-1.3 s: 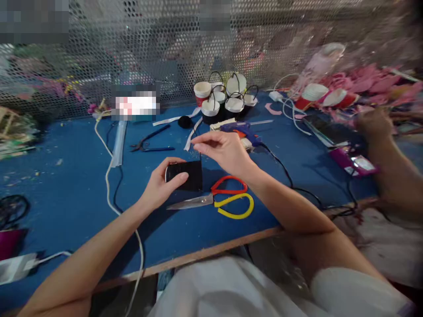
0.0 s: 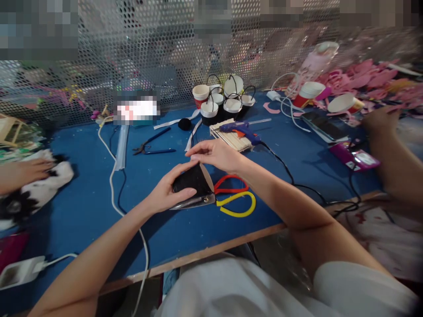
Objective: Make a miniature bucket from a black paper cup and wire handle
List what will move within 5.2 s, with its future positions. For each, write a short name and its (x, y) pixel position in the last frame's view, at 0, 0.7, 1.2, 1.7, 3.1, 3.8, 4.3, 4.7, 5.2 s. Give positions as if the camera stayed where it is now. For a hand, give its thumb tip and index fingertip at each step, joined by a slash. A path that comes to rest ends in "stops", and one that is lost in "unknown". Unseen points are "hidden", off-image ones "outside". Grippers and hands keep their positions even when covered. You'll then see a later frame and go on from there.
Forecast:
black-wrapped paper cup: (194, 180) (184, 167) (185, 170) (187, 170) (188, 175) (175, 157) (183, 166) (183, 169) (171, 161)
left hand: (195, 191)/(197, 162) (179, 163)/(177, 149) (186, 172)/(181, 152) (192, 177)/(184, 155) (195, 183)/(187, 157) (165, 154)/(177, 152) (189, 180)/(179, 149) (191, 182)/(181, 149) (177, 169)/(166, 141)
right hand: (192, 158)/(187, 157) (195, 152)/(192, 160) (194, 158)/(195, 168) (199, 149)/(197, 167) (191, 166)/(198, 174) (223, 207)/(213, 197) (196, 160)/(196, 155) (183, 156)/(190, 165) (220, 158)/(219, 152)

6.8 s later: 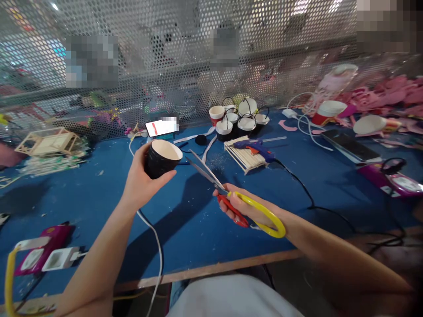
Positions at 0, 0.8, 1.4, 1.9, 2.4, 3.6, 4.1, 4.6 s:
black-wrapped paper cup: (162, 158) (188, 172) (190, 173) (188, 169) (185, 168) (175, 165) (190, 183) (200, 198)
scissors with red and yellow handles: (228, 194) (225, 189) (226, 189) (222, 187) (223, 189) (227, 182) (236, 199) (236, 200)
left hand: (173, 172)/(153, 142) (200, 187)/(182, 159) (200, 187)/(183, 159) (197, 184)/(180, 157) (196, 182)/(176, 158) (173, 165)/(178, 155) (178, 171)/(202, 175) (207, 200)/(208, 177)
right hand: (225, 194)/(215, 196) (221, 186)/(213, 189) (222, 185)/(215, 192) (220, 193)/(212, 187) (222, 193)/(212, 186) (222, 189)/(224, 184) (226, 193)/(219, 182) (210, 191)/(215, 196)

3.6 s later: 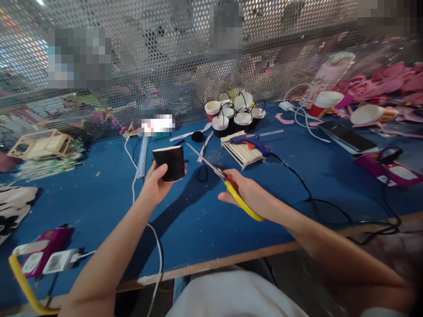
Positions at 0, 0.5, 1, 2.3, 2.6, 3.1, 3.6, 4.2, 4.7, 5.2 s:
black-wrapped paper cup: (170, 164) (186, 181) (197, 196) (198, 194) (207, 168) (213, 166) (214, 165) (222, 160) (212, 174) (213, 179)
scissors with red and yellow handles: (225, 178) (234, 195) (236, 199) stops
white satin ribbon: (204, 129) (204, 129) (204, 129) (204, 129) (204, 129) (204, 129) (204, 128) (135, 132) (185, 202) (205, 190)
left hand: (168, 163)/(173, 153) (173, 169)/(198, 173) (203, 198)/(205, 174) (204, 191)/(203, 174) (195, 180)/(197, 171) (176, 145)/(177, 141) (194, 130)/(192, 126) (133, 126)/(132, 110) (187, 201)/(182, 200) (203, 187)/(201, 187)
right hand: (219, 186)/(221, 181) (223, 189)/(215, 179) (207, 189)/(211, 193) (205, 189)/(212, 192) (216, 168)/(219, 172) (211, 175)/(213, 174) (212, 174)/(215, 174) (219, 164)/(221, 166) (209, 179)/(212, 178) (216, 177)/(217, 180)

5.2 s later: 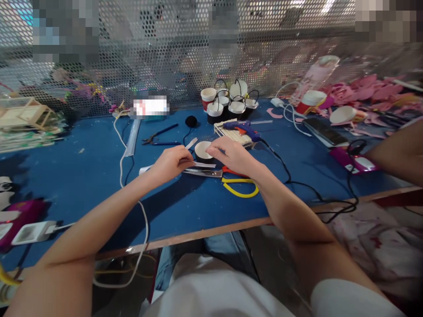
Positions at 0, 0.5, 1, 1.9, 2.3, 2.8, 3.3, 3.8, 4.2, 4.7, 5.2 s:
black-wrapped paper cup: (204, 154) (205, 153) (204, 153) (203, 177) (202, 176) (197, 177) (197, 178) (196, 178) (198, 173) (202, 180) (205, 186)
white satin ribbon: (196, 164) (198, 160) (199, 158) (197, 166) (196, 167) (195, 170) (194, 172) (193, 172) (196, 168) (197, 175) (201, 184)
left hand: (194, 163)/(192, 164) (196, 160)/(192, 160) (197, 159)/(193, 159) (191, 171)/(192, 171) (193, 169)/(191, 173) (196, 169)/(194, 170) (195, 170)/(198, 170) (195, 171)/(198, 170) (191, 170)/(190, 155) (186, 175)/(182, 168) (187, 181)/(181, 183)
right hand: (207, 150)/(208, 156) (207, 164)/(209, 160) (207, 161)/(209, 162) (206, 165)/(203, 160) (200, 171)/(201, 166) (198, 176)/(204, 174) (199, 177)/(200, 174) (198, 175)/(199, 175) (203, 169)/(203, 170) (213, 172)/(214, 174) (219, 178)/(221, 180)

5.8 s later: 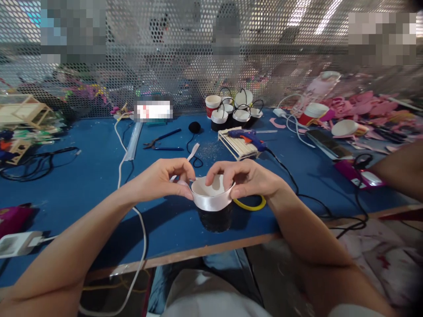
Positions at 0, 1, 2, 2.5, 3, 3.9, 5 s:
black-wrapped paper cup: (213, 204) (214, 197) (210, 162) (228, 150) (230, 146) (218, 153) (220, 168)
white satin ribbon: (210, 203) (211, 196) (202, 166) (205, 162) (181, 139) (208, 170) (206, 175)
left hand: (196, 196)/(194, 183) (198, 206)/(207, 159) (197, 174)/(185, 160) (186, 183)/(190, 174) (146, 144)/(143, 131) (204, 177)/(197, 183) (194, 176)/(189, 185)
right hand: (231, 198)/(227, 192) (223, 177)/(217, 161) (207, 175)/(214, 144) (227, 158)/(230, 135) (226, 153)/(235, 132) (214, 167)/(223, 140) (233, 175)/(212, 155)

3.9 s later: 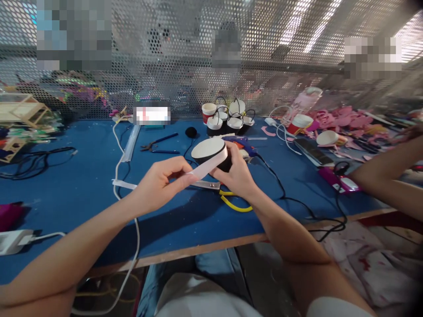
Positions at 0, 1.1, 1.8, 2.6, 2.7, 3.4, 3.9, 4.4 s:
black-wrapped paper cup: (211, 156) (212, 169) (214, 187) (213, 196) (213, 196) (195, 171) (197, 171) (198, 159)
white satin ribbon: (202, 171) (199, 176) (189, 188) (188, 192) (188, 192) (192, 171) (193, 171) (192, 164)
left hand: (198, 177)/(191, 183) (189, 176)/(184, 184) (190, 192)/(183, 191) (191, 198)/(188, 190) (192, 200)/(196, 184) (192, 172)/(189, 174) (191, 173)/(191, 174) (192, 164)/(195, 163)
right hand: (208, 169)/(217, 144) (223, 176)/(206, 158) (240, 184)/(196, 184) (232, 184)/(195, 198) (230, 183)/(194, 200) (194, 175)/(199, 154) (196, 173)/(200, 155) (200, 166)/(205, 147)

